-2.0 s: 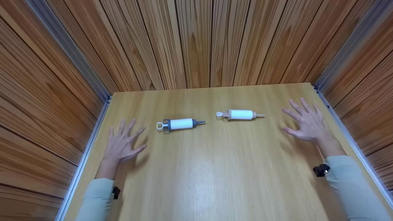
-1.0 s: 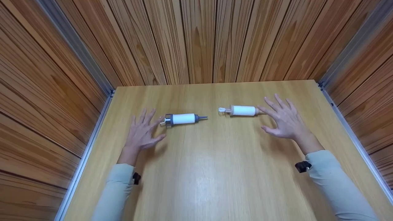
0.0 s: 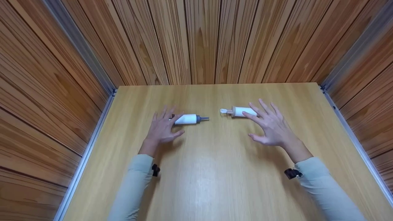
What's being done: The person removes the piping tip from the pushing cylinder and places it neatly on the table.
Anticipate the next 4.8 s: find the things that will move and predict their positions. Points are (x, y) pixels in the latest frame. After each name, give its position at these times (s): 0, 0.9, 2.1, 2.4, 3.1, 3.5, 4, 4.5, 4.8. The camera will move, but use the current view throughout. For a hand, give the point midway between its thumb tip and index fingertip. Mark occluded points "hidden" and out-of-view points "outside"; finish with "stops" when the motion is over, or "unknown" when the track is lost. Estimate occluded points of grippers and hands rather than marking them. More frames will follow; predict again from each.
white pushing cylinder with gray collar: (185, 120) (185, 120) (186, 118) (186, 118) (185, 120) (187, 119) (191, 121) (195, 126) (198, 127)
gray piping tip: (201, 118) (201, 118) (201, 118) (201, 118) (202, 118) (204, 118) (208, 121) (215, 125) (218, 126)
left hand: (186, 122) (190, 122) (187, 119) (187, 119) (186, 121) (187, 121) (192, 123) (197, 127) (199, 129)
right hand: (248, 124) (243, 125) (246, 123) (247, 121) (251, 120) (252, 120) (249, 121) (243, 128) (241, 130)

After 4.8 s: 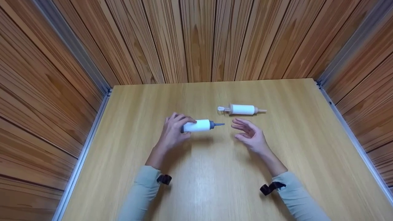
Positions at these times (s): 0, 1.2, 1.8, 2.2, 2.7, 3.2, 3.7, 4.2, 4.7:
white pushing cylinder with gray collar: (196, 126) (211, 136) (213, 135) (213, 135) (215, 137) (212, 139) (212, 139) (213, 135) (213, 135)
gray piping tip: (216, 125) (234, 136) (237, 135) (236, 135) (239, 136) (236, 138) (235, 138) (236, 134) (236, 134)
left hand: (197, 127) (212, 138) (211, 137) (213, 137) (215, 140) (213, 140) (212, 140) (214, 137) (213, 137)
right hand: (239, 128) (231, 136) (235, 135) (235, 135) (236, 136) (232, 138) (232, 138) (233, 132) (233, 134)

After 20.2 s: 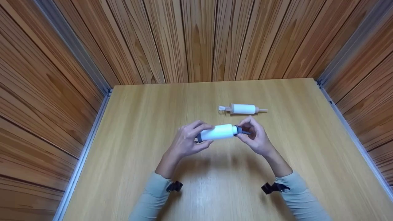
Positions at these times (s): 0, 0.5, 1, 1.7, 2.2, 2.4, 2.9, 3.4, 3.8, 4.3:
white pushing cylinder with gray collar: (216, 132) (214, 131) (208, 127) (202, 123) (198, 124) (197, 124) (194, 127) stops
left hand: (216, 134) (215, 133) (209, 129) (202, 125) (199, 125) (197, 126) (194, 128) stops

